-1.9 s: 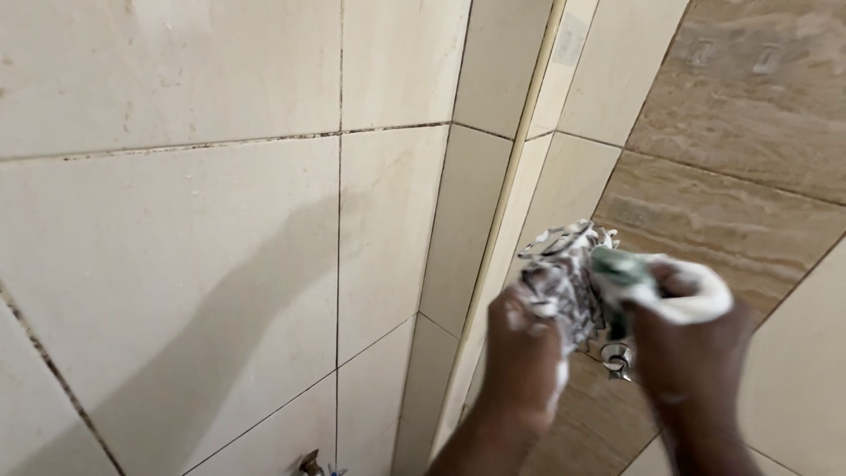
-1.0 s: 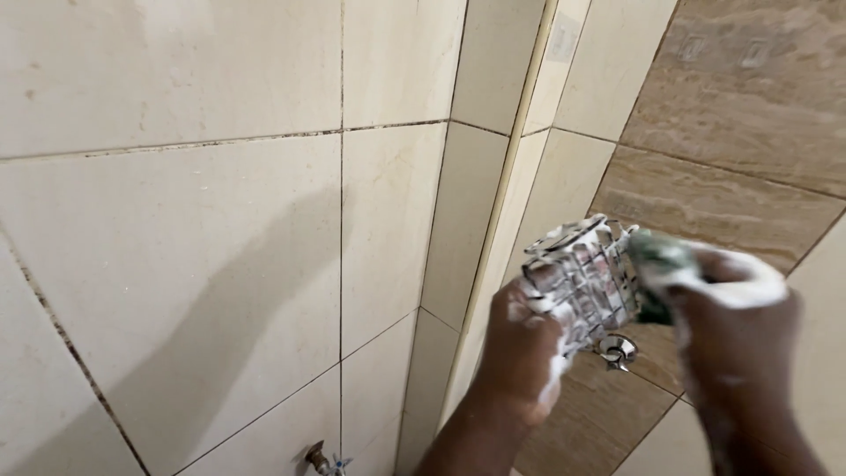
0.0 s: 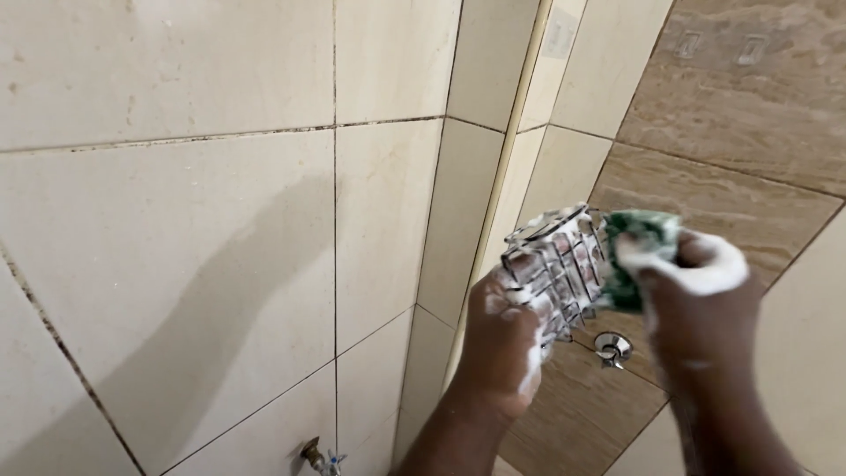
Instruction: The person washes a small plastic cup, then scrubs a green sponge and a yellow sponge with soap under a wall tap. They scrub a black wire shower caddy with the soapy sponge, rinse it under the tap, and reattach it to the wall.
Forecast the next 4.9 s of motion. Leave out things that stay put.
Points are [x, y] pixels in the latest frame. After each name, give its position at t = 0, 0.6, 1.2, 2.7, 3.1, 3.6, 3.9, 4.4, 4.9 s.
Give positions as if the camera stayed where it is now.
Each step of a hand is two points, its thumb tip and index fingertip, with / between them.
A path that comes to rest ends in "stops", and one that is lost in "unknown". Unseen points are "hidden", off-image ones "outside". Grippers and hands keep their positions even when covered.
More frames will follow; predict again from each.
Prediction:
small black wire shower caddy: [558, 271] [543, 282] [580, 308] [544, 284] [505, 248] [524, 272] [534, 253] [544, 258] [548, 271]
green sponge: [638, 254] [609, 297] [614, 248] [590, 296] [610, 234] [560, 244] [528, 300] [507, 303] [596, 235]
left hand: [536, 309]/[537, 262] [529, 306]/[540, 261] [559, 330]/[577, 288] [496, 235]/[500, 246] [460, 224]/[475, 232] [488, 220]/[495, 234] [489, 215]/[492, 236] [497, 194]/[506, 231] [490, 211]/[518, 244]
right hand: [638, 251]/[640, 232] [619, 291]/[616, 277] [609, 269]/[612, 257] [625, 255]/[615, 258] [619, 227]/[612, 213] [546, 259]/[545, 246] [518, 314]/[511, 285] [486, 343]/[517, 289] [675, 185]/[603, 197]

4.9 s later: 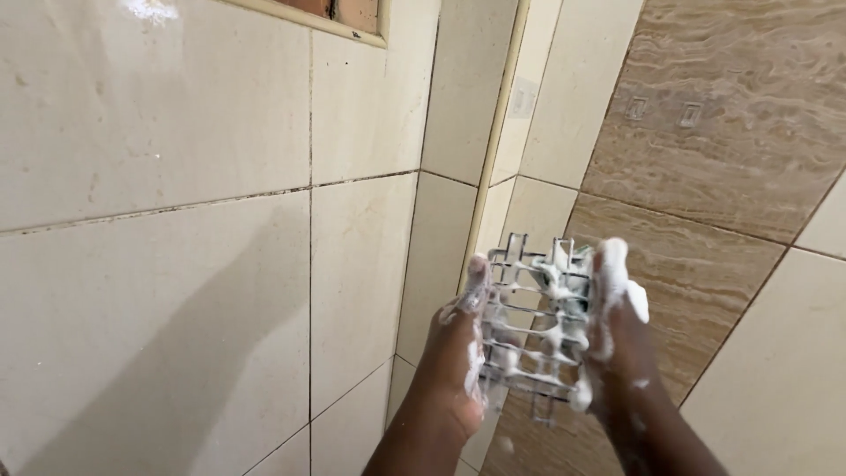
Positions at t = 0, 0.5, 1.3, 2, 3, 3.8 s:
small black wire shower caddy: [535, 321] [466, 279] [558, 330] [548, 330] [523, 288] [555, 315]
green sponge: [576, 288] [533, 337] [604, 319] [649, 299] [596, 290] [672, 328]
left hand: [482, 265]/[505, 295] [469, 262]/[457, 261] [520, 299]/[513, 314] [514, 336]/[492, 306] [501, 295]/[508, 282] [498, 322]/[508, 305]
right hand: [640, 246]/[580, 254] [533, 330]/[526, 332] [598, 294]/[591, 285] [682, 240]/[667, 248] [564, 292]/[567, 271] [647, 358]/[637, 352]

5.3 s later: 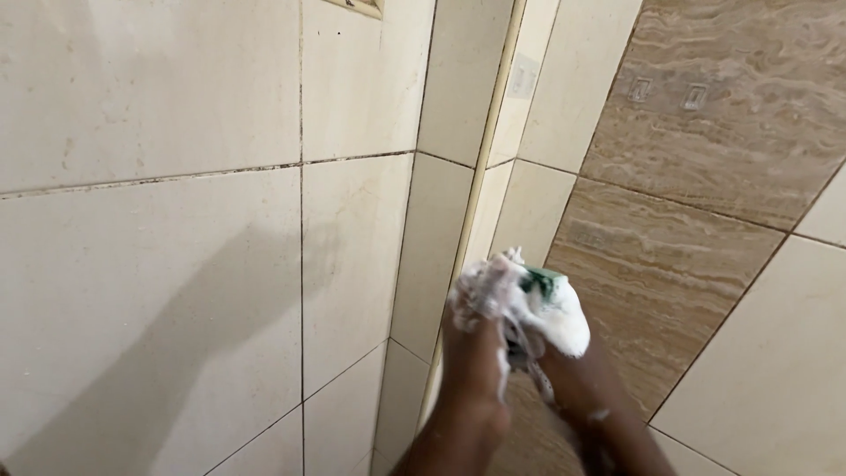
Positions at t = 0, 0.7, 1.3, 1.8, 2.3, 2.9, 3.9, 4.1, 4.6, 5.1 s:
small black wire shower caddy: [513, 317] [461, 273] [465, 270] [438, 221] [474, 250] [508, 248] [493, 276] [487, 288] [525, 323] [584, 355]
green sponge: [539, 288] [499, 233] [540, 198] [470, 254] [514, 292] [587, 272] [583, 297] [556, 304] [608, 352] [668, 400]
left hand: [510, 268]/[500, 277] [431, 198]/[494, 226] [406, 237]/[433, 245] [385, 231]/[420, 221] [453, 226]/[493, 248] [532, 268]/[534, 252] [491, 319]/[495, 298] [459, 314]/[473, 308] [464, 295]/[491, 312] [531, 327]/[554, 338]
right hand: [510, 300]/[504, 292] [509, 247]/[503, 244] [561, 174]/[559, 177] [481, 267]/[478, 250] [516, 313]/[512, 287] [581, 280]/[570, 267] [570, 271]/[558, 268] [556, 273]/[547, 271] [579, 380]/[587, 323] [655, 417]/[646, 357]

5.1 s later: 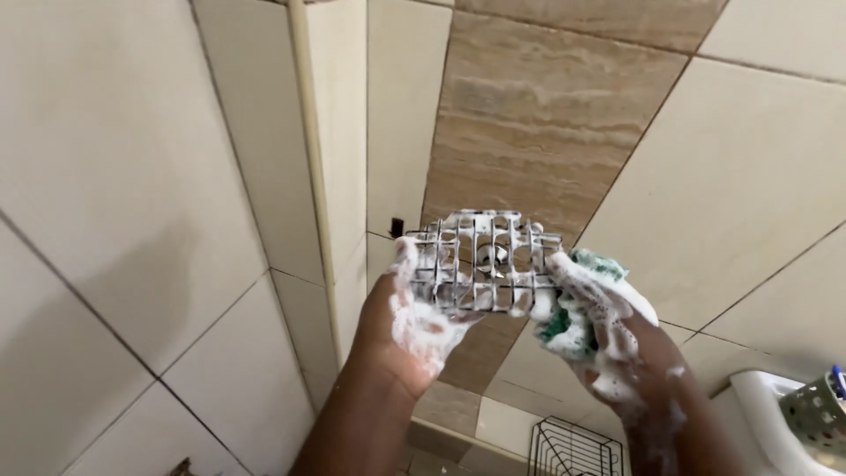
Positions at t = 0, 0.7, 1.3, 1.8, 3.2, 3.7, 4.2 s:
small black wire shower caddy: [481, 263] [425, 297] [386, 365] [571, 383] outside outside outside
green sponge: [576, 304] [500, 297] [481, 343] [630, 387] outside hidden hidden
left hand: [410, 239]/[447, 243] [368, 318]/[379, 319] [373, 367]/[367, 342] [565, 385]/[561, 358] outside outside outside/[412, 464]
right hand: [561, 323]/[556, 256] [442, 306]/[428, 262] [498, 458]/[479, 361] [649, 438]/[647, 384] outside outside outside/[473, 474]

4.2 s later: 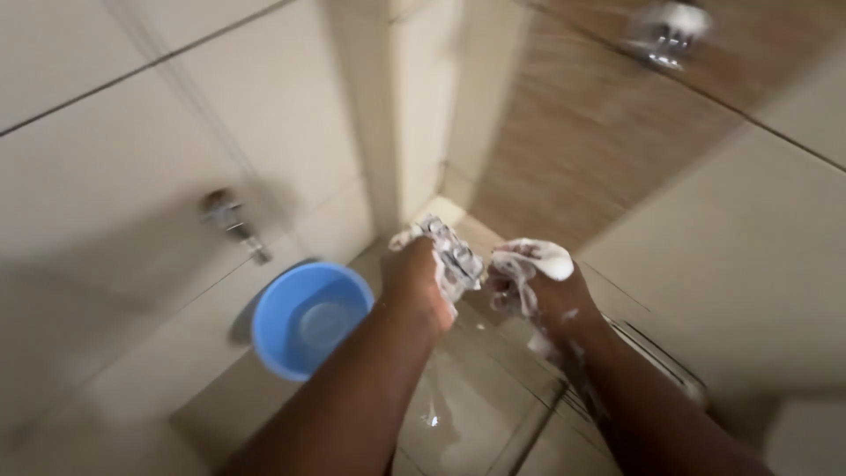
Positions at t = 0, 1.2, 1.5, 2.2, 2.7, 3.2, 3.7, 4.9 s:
small black wire shower caddy: [447, 257] [263, 281] [291, 280] [325, 225] [297, 227] [312, 241] [328, 260] [355, 226]
cross-shaped metal tap handle: [230, 214] [230, 214] [252, 173] [183, 144] [134, 152] stops
left hand: [435, 242]/[434, 229] [237, 274]/[238, 271] [250, 273]/[251, 268] [283, 297]/[284, 291] [291, 235]/[294, 229] [308, 233]/[313, 226] [301, 251]/[301, 245] [331, 260]/[326, 256]
right hand: [501, 261]/[495, 257] [217, 195]/[233, 183] [236, 194]/[248, 191] [202, 148]/[200, 158] [216, 203]/[218, 194] [271, 207]/[281, 224] [264, 221]/[268, 235] [258, 237]/[262, 236]

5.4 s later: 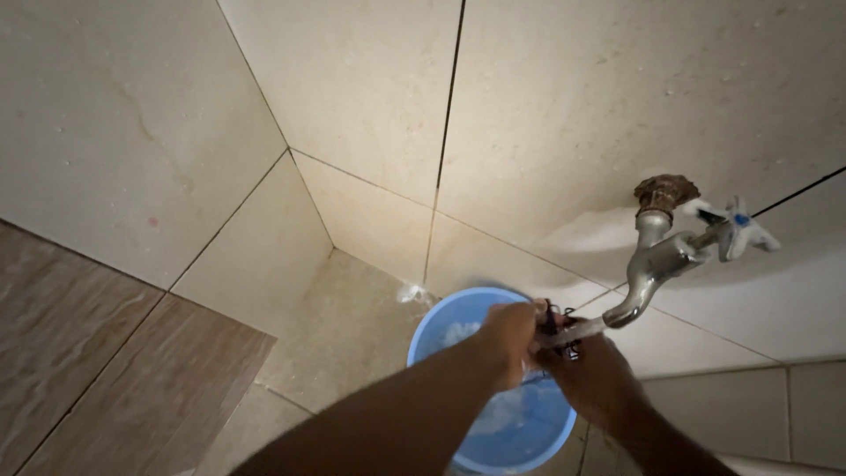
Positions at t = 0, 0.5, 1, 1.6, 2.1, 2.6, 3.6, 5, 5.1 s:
small black wire shower caddy: [558, 337] [560, 345] [540, 347] [546, 343] [555, 340] [549, 345] [545, 338] [556, 371] [557, 373]
left hand: [540, 306]/[553, 315] [563, 331]/[555, 362] [512, 311]/[526, 318] [501, 337]/[512, 334] [522, 352]/[536, 358] [522, 321]/[564, 353] [497, 299]/[536, 317] [628, 364]/[602, 381] [608, 349]/[591, 377]
right hand: [533, 351]/[545, 332] [566, 311]/[560, 326] [566, 324]/[575, 312] [590, 348]/[588, 352] [572, 314]/[577, 322] [560, 343]/[548, 351] [575, 345]/[585, 349] [606, 360]/[571, 362] [608, 346]/[576, 353]

